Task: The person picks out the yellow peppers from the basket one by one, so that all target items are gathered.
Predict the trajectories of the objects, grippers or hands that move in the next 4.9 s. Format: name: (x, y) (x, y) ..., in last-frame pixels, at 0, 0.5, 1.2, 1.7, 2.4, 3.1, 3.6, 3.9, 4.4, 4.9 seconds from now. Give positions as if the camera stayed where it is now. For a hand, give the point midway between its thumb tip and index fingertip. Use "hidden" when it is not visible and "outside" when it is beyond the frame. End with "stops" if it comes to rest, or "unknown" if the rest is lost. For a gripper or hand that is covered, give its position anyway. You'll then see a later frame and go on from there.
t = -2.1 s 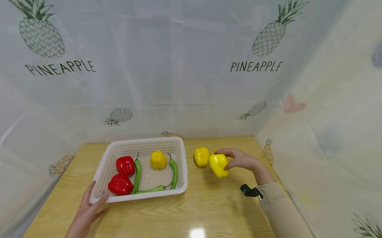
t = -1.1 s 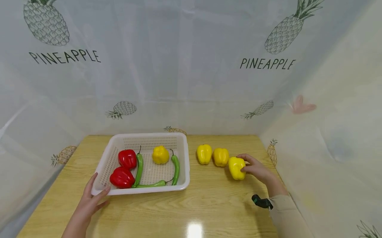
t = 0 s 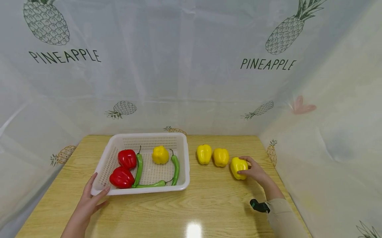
yellow bell pepper: (239, 168) (240, 167) (239, 162) (238, 159) stops
right hand: (240, 167) (243, 167) (242, 161) (242, 158) (241, 158) (240, 153) (220, 150) (206, 151) (187, 150) (171, 154)

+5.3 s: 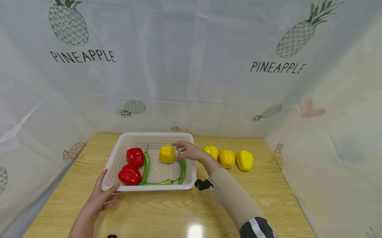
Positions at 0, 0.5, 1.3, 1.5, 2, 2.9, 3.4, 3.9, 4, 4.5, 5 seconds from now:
yellow bell pepper: (167, 154) (167, 154) (167, 155) (167, 154) (168, 155) (167, 161) (166, 164) (166, 163) (166, 161) (165, 153) (167, 149)
right hand: (174, 154) (170, 152) (165, 152) (164, 152) (165, 153) (165, 157) (163, 162) (165, 162) (165, 161) (165, 153) (165, 147)

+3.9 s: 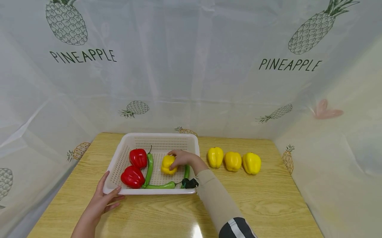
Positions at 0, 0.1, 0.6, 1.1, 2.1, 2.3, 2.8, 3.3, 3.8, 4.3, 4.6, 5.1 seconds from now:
yellow bell pepper: (169, 165) (169, 163) (168, 155) (170, 151) (186, 146) (192, 148) (209, 155) (227, 163) (245, 167) (262, 169) (272, 169) (276, 173)
right hand: (168, 164) (169, 163) (168, 155) (169, 149) (186, 146) (192, 148) (211, 157) (229, 165) (247, 169) (265, 170) (276, 171) (281, 174)

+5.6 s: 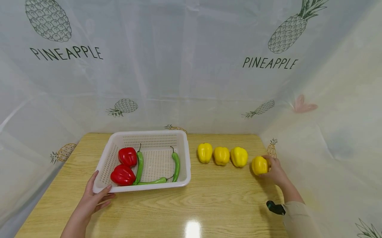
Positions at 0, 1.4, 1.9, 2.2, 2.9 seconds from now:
right hand: (264, 168) (260, 163) (261, 163) (262, 163) (258, 162)

